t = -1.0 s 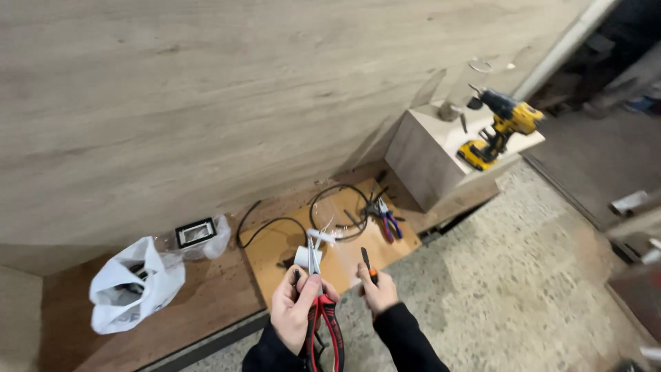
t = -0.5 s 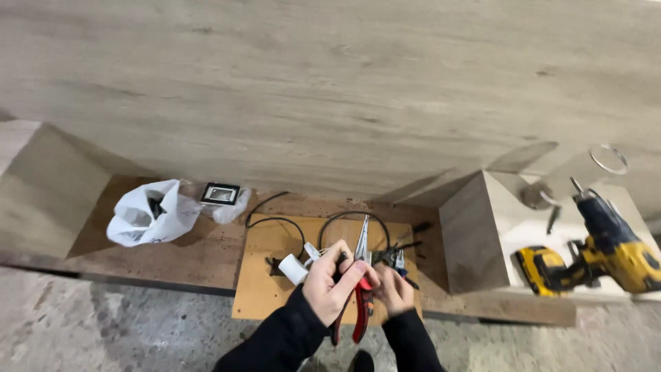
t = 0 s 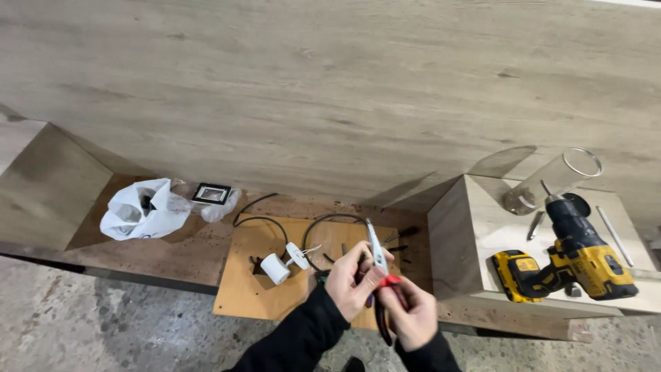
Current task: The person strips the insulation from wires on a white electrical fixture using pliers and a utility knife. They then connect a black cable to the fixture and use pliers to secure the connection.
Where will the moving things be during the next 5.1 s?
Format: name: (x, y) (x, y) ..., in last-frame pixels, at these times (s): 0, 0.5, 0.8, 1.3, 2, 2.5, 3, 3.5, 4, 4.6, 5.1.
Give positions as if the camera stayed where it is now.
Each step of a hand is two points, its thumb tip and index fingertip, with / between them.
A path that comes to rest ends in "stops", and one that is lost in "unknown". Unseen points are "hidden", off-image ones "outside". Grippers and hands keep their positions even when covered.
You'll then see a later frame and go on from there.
red-handled long-nose pliers: (385, 281) (412, 327) (395, 316) (390, 255) (424, 262) (392, 273) (408, 278) (416, 282) (425, 278) (427, 274) (433, 273)
black and orange utility knife: (297, 316) (314, 309) stops
black cable with green circuit module: (357, 275) (344, 267) (334, 266) (340, 291) (306, 298) (299, 284) (282, 343) (292, 345) (284, 358) (289, 340) (261, 358)
left hand: (381, 267)/(375, 267) (343, 264)/(360, 254) (354, 267)/(362, 255) (366, 289)/(365, 269) (327, 256)/(335, 247) (320, 249)/(321, 247) (322, 256)/(328, 256) (326, 263)/(333, 263) (332, 261)/(340, 267) (329, 256)/(337, 263) (331, 263)/(335, 269)
right hand: (383, 296)/(383, 281) (403, 334)/(396, 328) (378, 330)/(375, 302) (388, 269)/(376, 260) (396, 292)/(397, 236) (397, 297)/(392, 242) (425, 296)/(415, 247) (430, 298)/(425, 252) (445, 295)/(435, 248) (446, 274)/(438, 240) (471, 277)/(444, 239)

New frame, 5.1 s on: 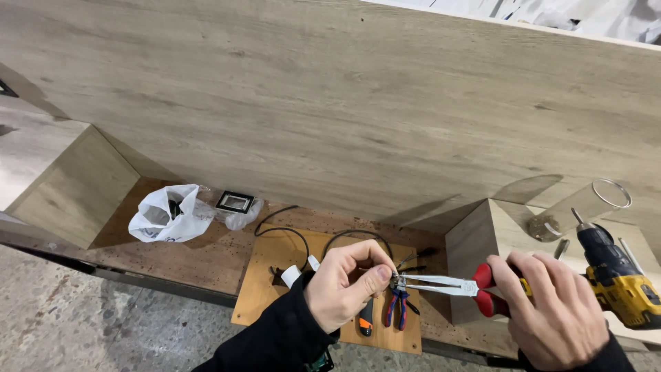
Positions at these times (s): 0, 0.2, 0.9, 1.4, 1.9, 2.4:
red-handled long-nose pliers: (482, 289) (483, 289) (476, 299) (477, 301) (480, 306) (476, 303)
black cable with green circuit module: (321, 361) (325, 360) (338, 356) (339, 351) (359, 362) (388, 294)
left hand: (390, 272)/(391, 278) (389, 274)/(386, 279) (391, 276)/(392, 283) (392, 278)/(393, 287) (392, 286)/(393, 292) (391, 294)/(387, 299)
right hand: (521, 295)/(496, 256) (516, 292)/(499, 260) (510, 310)/(474, 259) (514, 306)/(487, 262) (507, 301)/(495, 268) (508, 298)/(485, 262)

